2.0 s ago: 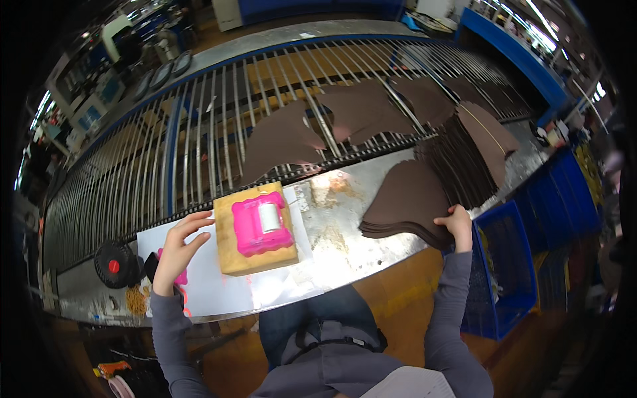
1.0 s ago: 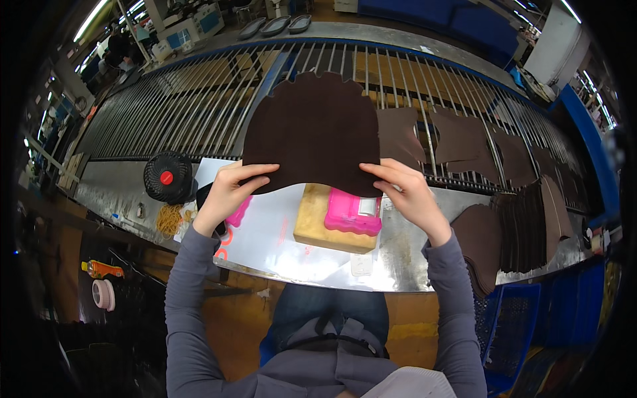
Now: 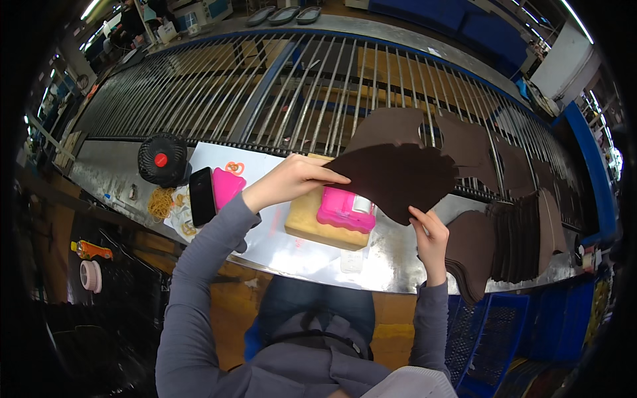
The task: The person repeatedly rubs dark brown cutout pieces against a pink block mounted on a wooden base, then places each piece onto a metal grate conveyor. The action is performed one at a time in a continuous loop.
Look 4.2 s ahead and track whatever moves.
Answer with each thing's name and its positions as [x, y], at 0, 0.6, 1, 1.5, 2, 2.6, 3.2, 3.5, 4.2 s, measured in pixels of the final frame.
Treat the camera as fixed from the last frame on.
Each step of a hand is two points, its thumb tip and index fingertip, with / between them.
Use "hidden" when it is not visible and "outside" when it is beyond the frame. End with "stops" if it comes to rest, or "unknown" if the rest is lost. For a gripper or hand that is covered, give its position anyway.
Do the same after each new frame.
dark brown cutout piece: [396, 177] [492, 208] [466, 141] [401, 79] [401, 112] [398, 111] [411, 112] stops
left hand: [322, 184]/[344, 179] [420, 192]/[454, 197] [439, 113]/[448, 113] [317, 43]/[329, 27] [240, 155]/[244, 141] [243, 199]/[244, 184] [241, 192]/[243, 179] [253, 200]/[255, 186] [249, 213]/[252, 199]
right hand: [412, 220]/[411, 208] [508, 244]/[550, 226] [511, 153]/[510, 127] [421, 106]/[419, 100] [412, 130]/[415, 125] [412, 129]/[414, 127] [479, 254]/[495, 242] [473, 264]/[490, 256] [493, 259]/[503, 246]

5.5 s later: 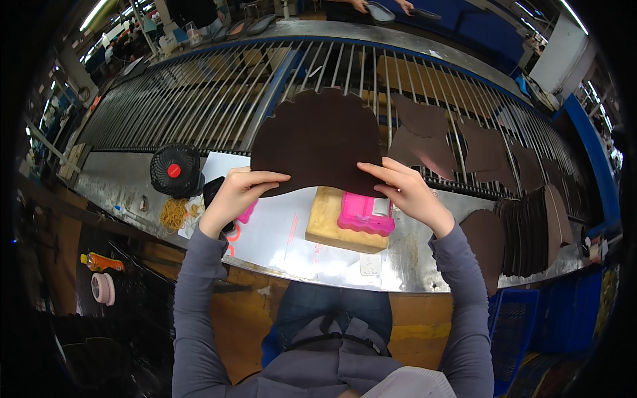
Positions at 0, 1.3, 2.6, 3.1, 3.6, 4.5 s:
dark brown cutout piece: [317, 142] [508, 194] [440, 126] stops
dark brown cutout piece: [482, 241] [482, 241] [482, 241] [478, 239] [484, 241] [330, 137]
left hand: [275, 186]/[286, 175] [437, 176]/[459, 179] [249, 207]/[249, 197] [273, 214]/[277, 205] [258, 225]/[261, 217] [274, 183]/[284, 172]
right hand: [380, 191]/[362, 164] [523, 214]/[529, 197] [474, 206]/[482, 195] [479, 265]/[497, 264] [491, 266]/[499, 263] [390, 192]/[376, 167]

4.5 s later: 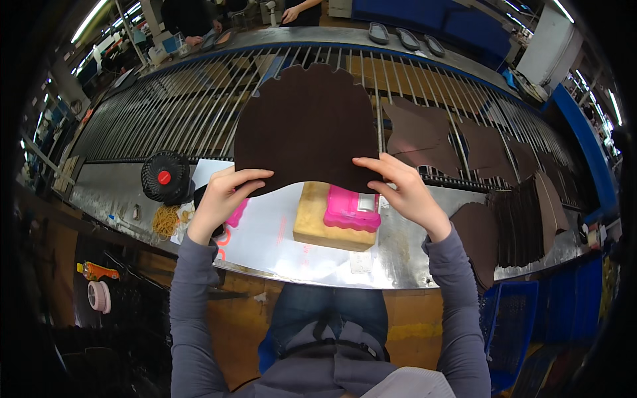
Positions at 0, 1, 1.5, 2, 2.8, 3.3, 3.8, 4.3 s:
dark brown cutout piece: [307, 131] [368, 162] [441, 184] [451, 156] [362, 121] [360, 133] [370, 131] [370, 131]
dark brown cutout piece: [475, 235] [475, 235] [475, 235] [475, 235] [475, 235] [467, 235] [479, 222] [382, 86]
left hand: [260, 184]/[268, 172] [301, 190]/[315, 183] [367, 202]/[392, 195] [394, 162]/[412, 148] [329, 121]/[339, 112] [330, 127]/[341, 122] [325, 143]/[336, 136] [316, 158]/[327, 141]
right hand: [374, 187]/[358, 162] [400, 205]/[395, 191] [457, 226]/[456, 214] [524, 161]/[509, 142] [488, 248]/[491, 236] [481, 278]/[496, 270] [507, 258]/[516, 244] [443, 144]/[450, 108]

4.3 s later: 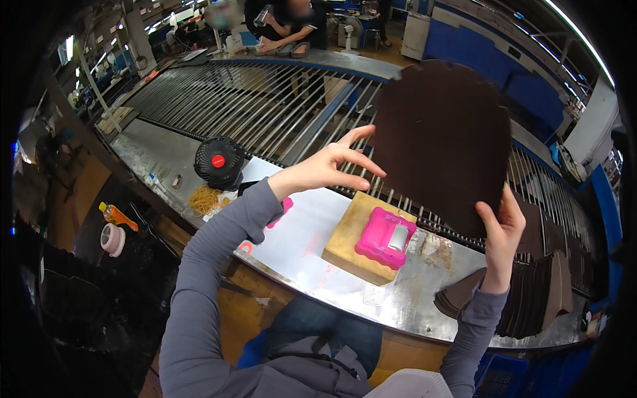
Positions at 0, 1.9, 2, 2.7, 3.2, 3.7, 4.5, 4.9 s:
dark brown cutout piece: [441, 144] [463, 245] [467, 247] [425, 168] [427, 179] stops
dark brown cutout piece: [460, 294] [460, 294] [460, 294] [460, 294] [460, 294] [475, 299] [514, 194] [375, 154]
left hand: [369, 190]/[382, 177] [395, 237]/[415, 240] [400, 240]/[420, 243] [388, 177]/[398, 169] [374, 181]/[380, 175] [327, 213]/[338, 208] [385, 220]/[400, 216] [317, 187]/[327, 178]
right hand: [478, 206]/[492, 175] [468, 282]/[467, 271] [476, 284]/[475, 274] [446, 199]/[447, 190] [459, 215]/[462, 209] [476, 337]/[494, 335] [525, 273]/[532, 246] [412, 225]/[408, 208]

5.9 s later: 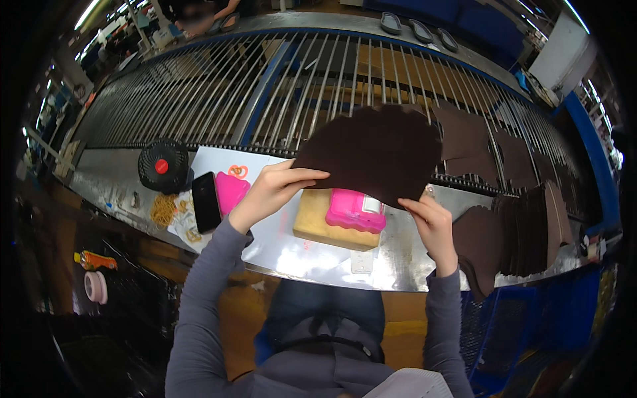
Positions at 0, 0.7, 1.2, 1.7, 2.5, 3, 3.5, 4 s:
dark brown cutout piece: [373, 152] [497, 206] [444, 88] [398, 101] [411, 112] stops
dark brown cutout piece: [478, 241] [478, 241] [478, 241] [478, 241] [469, 243] [476, 242] [400, 85] [308, 122]
left hand: [309, 184]/[323, 173] [414, 196]/[437, 197] [409, 68]/[413, 62] [262, 154]/[268, 144] [290, 193]/[299, 180] [307, 219]/[318, 206] [330, 169]/[342, 157] [257, 178]/[266, 162]
right hand: [412, 211]/[403, 200] [501, 253]/[514, 239] [476, 102]/[474, 93] [407, 124]/[408, 115] [484, 271]/[498, 265] [499, 263]/[507, 254] [480, 162]/[502, 119] [373, 175]/[355, 150]

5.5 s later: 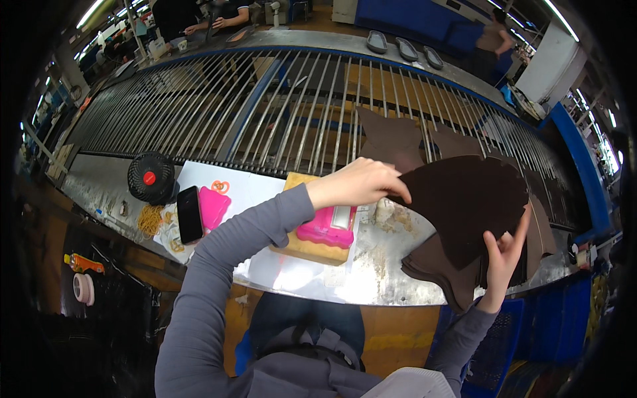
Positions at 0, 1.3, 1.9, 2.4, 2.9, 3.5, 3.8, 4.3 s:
dark brown cutout piece: [468, 202] [399, 142] stops
dark brown cutout piece: [440, 267] [440, 267] [452, 254] [469, 251] [307, 132] [272, 153] [299, 161] [394, 210]
left hand: [385, 194]/[404, 199] [240, 205]/[247, 195] [273, 227]/[284, 217] [271, 234]/[282, 225] [260, 189]/[270, 178] [232, 194]/[241, 184] [257, 195]/[267, 186] [326, 212]/[344, 208]
right hand: [485, 230]/[496, 208] [442, 201]/[445, 187] [457, 284]/[472, 282] [485, 269]/[491, 259] [389, 186]/[397, 149] [339, 200]/[326, 180] [361, 206]/[353, 190] [407, 242]/[409, 230]

